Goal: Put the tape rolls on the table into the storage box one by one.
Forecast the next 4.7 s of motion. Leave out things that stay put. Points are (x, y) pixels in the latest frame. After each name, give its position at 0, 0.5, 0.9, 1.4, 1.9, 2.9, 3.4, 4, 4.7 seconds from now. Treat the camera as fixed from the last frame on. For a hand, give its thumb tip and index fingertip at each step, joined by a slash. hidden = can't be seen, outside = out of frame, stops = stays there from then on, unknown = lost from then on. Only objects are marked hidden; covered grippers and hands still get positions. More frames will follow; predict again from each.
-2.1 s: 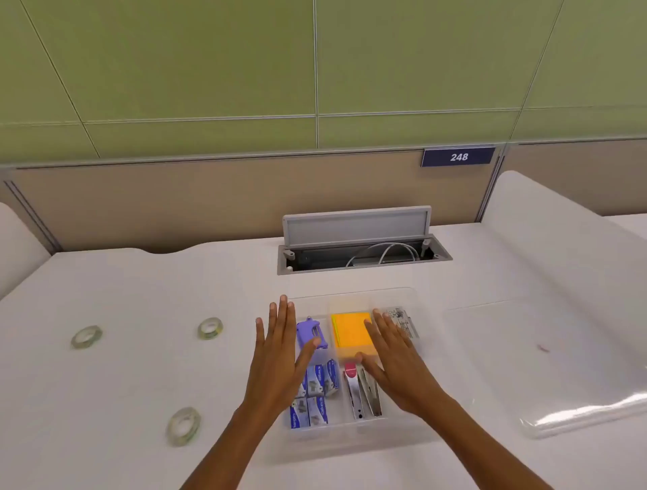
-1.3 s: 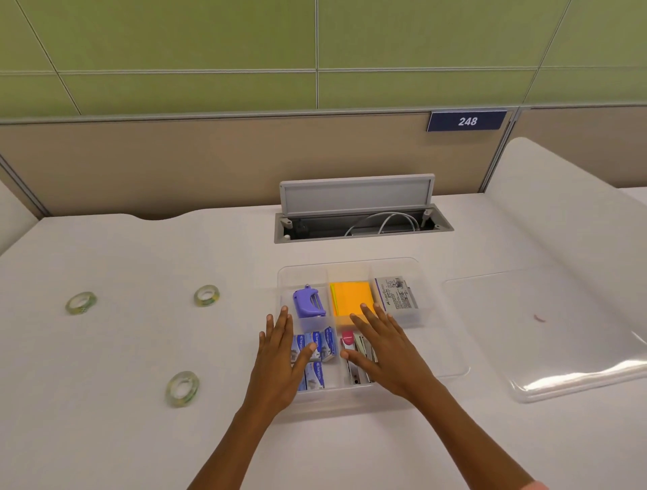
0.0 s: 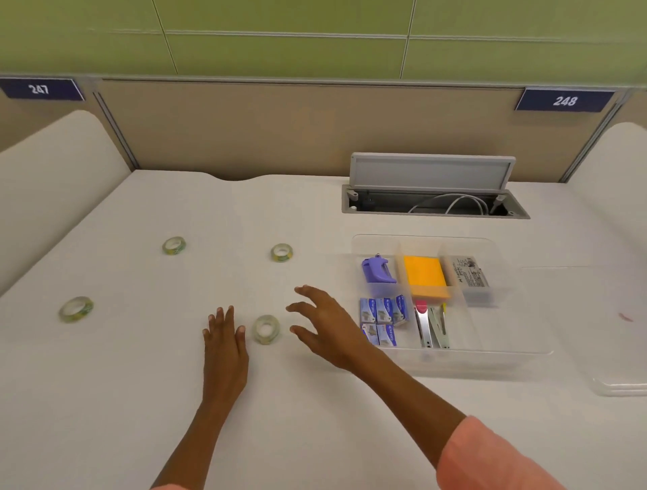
clear tape roll: (266, 328) (264, 330) (277, 339) (384, 276) (483, 301) (474, 317) (471, 317) stops
left hand: (239, 328)/(230, 306) (240, 334)/(231, 311) (240, 328)/(232, 305) (323, 299)/(314, 273) (360, 309)/(348, 284) (357, 309)/(350, 288) (359, 309)/(350, 288) (296, 303)/(282, 283) (289, 304)/(266, 286)
right hand: (292, 328)/(288, 305) (276, 341)/(275, 321) (277, 349)/(282, 325) (386, 290)/(395, 260) (475, 313)/(488, 288) (478, 323)/(476, 311) (476, 318)/(471, 302) (394, 280)/(386, 265) (291, 274)/(289, 248)

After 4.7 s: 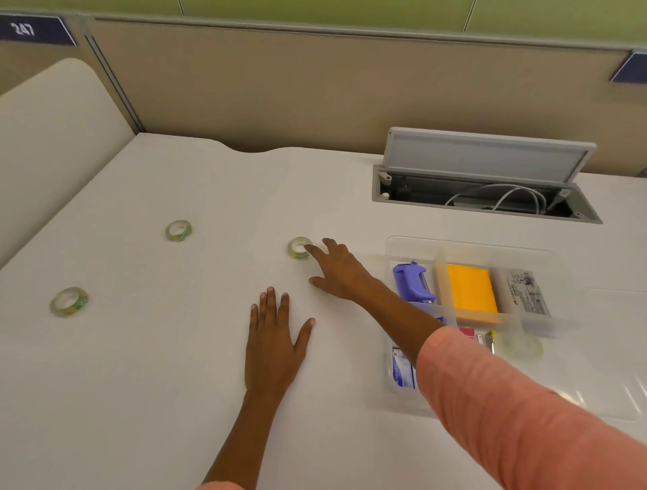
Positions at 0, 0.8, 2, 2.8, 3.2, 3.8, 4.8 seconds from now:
clear tape roll: (299, 248) (375, 268) (536, 371) (534, 374) (532, 377) stops
left hand: (309, 319)/(282, 291) (304, 309)/(279, 285) (450, 345)/(419, 293) (442, 339)/(417, 292) (426, 332)/(401, 287) (269, 329)/(241, 298) (177, 299)/(149, 281)
right hand: (312, 278)/(310, 245) (367, 284)/(379, 244) (533, 395)/(541, 362) (534, 390)/(543, 367) (533, 356)/(540, 335) (335, 326)/(334, 304) (181, 256)/(185, 225)

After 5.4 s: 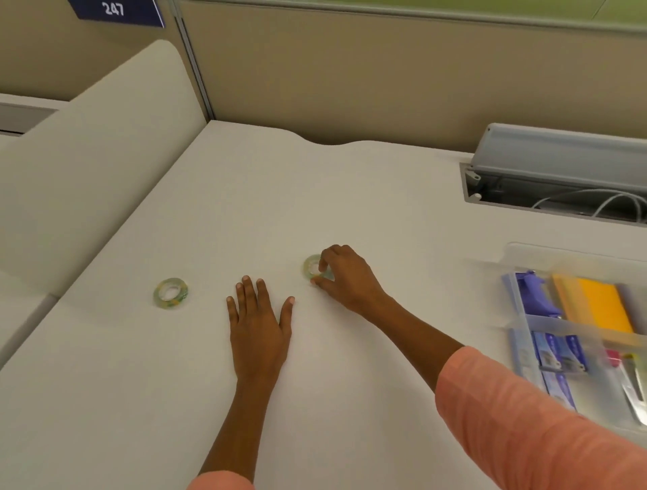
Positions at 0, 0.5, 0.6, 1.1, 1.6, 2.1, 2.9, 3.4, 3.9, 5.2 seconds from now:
clear tape roll: (316, 268) (416, 292) (462, 293) outside outside outside outside outside stops
clear tape roll: (170, 293) (170, 293) (170, 293) (170, 293) (170, 293) (170, 293) (170, 293) (170, 293) (170, 293) (222, 306)
left hand: (289, 301)/(255, 280) (347, 312)/(322, 287) (398, 313)/(372, 284) (608, 357)/(572, 310) (601, 366)/(569, 317) (598, 365)/(566, 316) (598, 358)/(566, 312) (469, 346)/(438, 306) (229, 375)/(191, 343) (219, 364)/(174, 343)
right hand: (313, 279)/(324, 268) (420, 313)/(431, 270) (460, 316)/(471, 276) outside outside outside outside (588, 340)/(581, 306) (340, 325)/(324, 305) (232, 322)/(230, 300)

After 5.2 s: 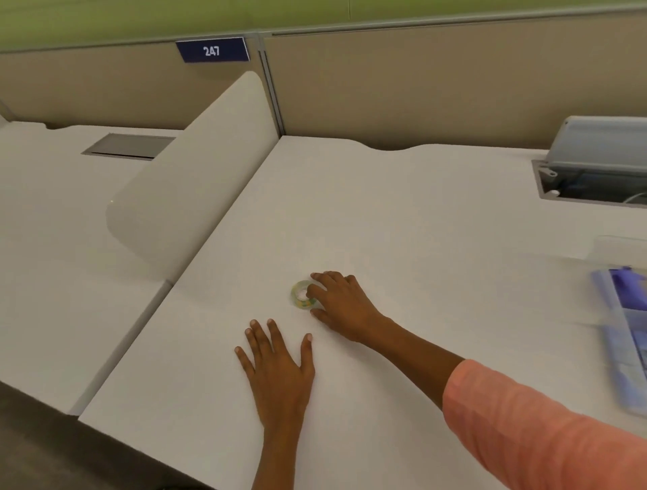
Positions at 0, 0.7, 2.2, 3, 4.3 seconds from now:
clear tape roll: (304, 294) (505, 313) outside outside outside
left hand: (308, 340)/(267, 322) (438, 326)/(401, 302) outside outside outside
right hand: (315, 307)/(311, 288) (518, 333)/(518, 285) outside outside outside

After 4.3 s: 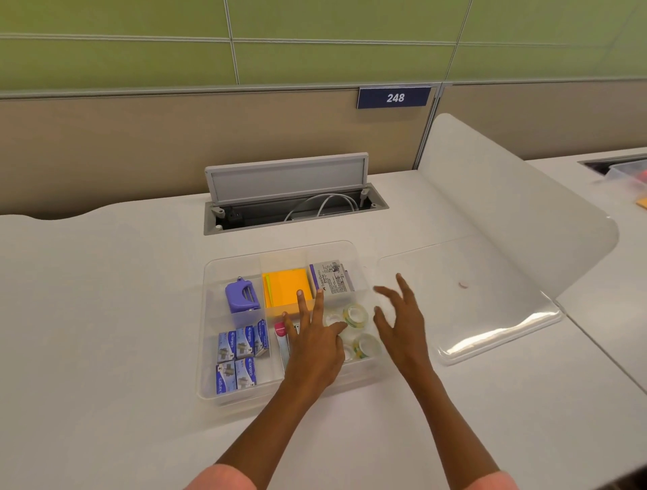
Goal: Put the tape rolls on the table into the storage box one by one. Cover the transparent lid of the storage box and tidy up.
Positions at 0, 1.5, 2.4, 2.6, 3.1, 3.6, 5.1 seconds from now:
transparent box lid: (466, 293) (372, 153) (291, 304) (293, 306) stops
left hand: (340, 328)/(346, 317) (211, 267)/(210, 252) (202, 316)/(195, 301) (203, 318)/(196, 303) (202, 324)/(198, 309) (241, 311)/(226, 289) (252, 274)/(225, 249)
right hand: (383, 309)/(381, 292) (450, 195)/(463, 194) (383, 304)/(384, 299) (384, 313)/(386, 307) (381, 323)/(388, 319) (359, 301)/(377, 277) (315, 267)/(330, 241)

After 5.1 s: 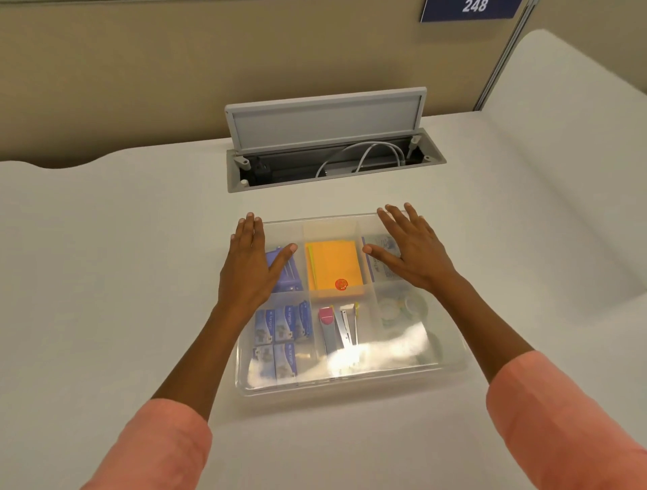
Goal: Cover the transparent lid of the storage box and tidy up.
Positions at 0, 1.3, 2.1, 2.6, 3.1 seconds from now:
transparent box lid: (342, 295) (339, 300) (345, 309) stops
left hand: (290, 249)/(256, 215) (298, 315)/(235, 282) (304, 329)/(241, 285) (351, 387)/(290, 304) (347, 387)/(285, 303)
right hand: (370, 247)/(382, 208) (394, 290)/(430, 250) (337, 336)/(346, 284) (409, 303)/(455, 264) (396, 315)/(444, 271)

